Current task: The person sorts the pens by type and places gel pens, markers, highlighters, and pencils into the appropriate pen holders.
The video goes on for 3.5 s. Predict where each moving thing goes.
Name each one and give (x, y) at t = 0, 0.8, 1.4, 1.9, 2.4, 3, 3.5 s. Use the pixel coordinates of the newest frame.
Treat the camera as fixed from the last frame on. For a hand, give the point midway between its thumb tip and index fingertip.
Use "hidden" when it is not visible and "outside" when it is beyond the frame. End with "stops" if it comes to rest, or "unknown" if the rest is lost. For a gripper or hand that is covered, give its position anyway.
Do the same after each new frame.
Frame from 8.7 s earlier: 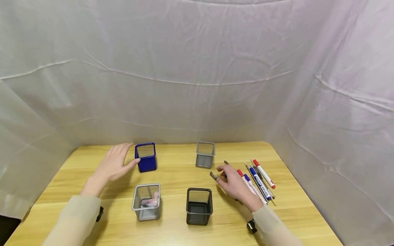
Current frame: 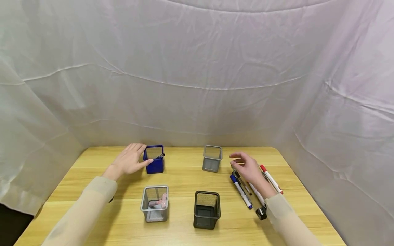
black gel pen: hidden (241, 179) (241, 179) (240, 178) (241, 176) (237, 166) hidden
right hand: (232, 159) (237, 168) (237, 171) (236, 171) (237, 168) (236, 159) unknown

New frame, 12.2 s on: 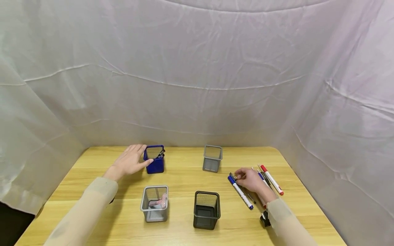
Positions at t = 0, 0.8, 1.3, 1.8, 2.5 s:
black gel pen: (243, 188) (243, 185) (240, 176) (234, 166) hidden
right hand: (237, 178) (238, 174) (236, 164) (230, 154) unknown

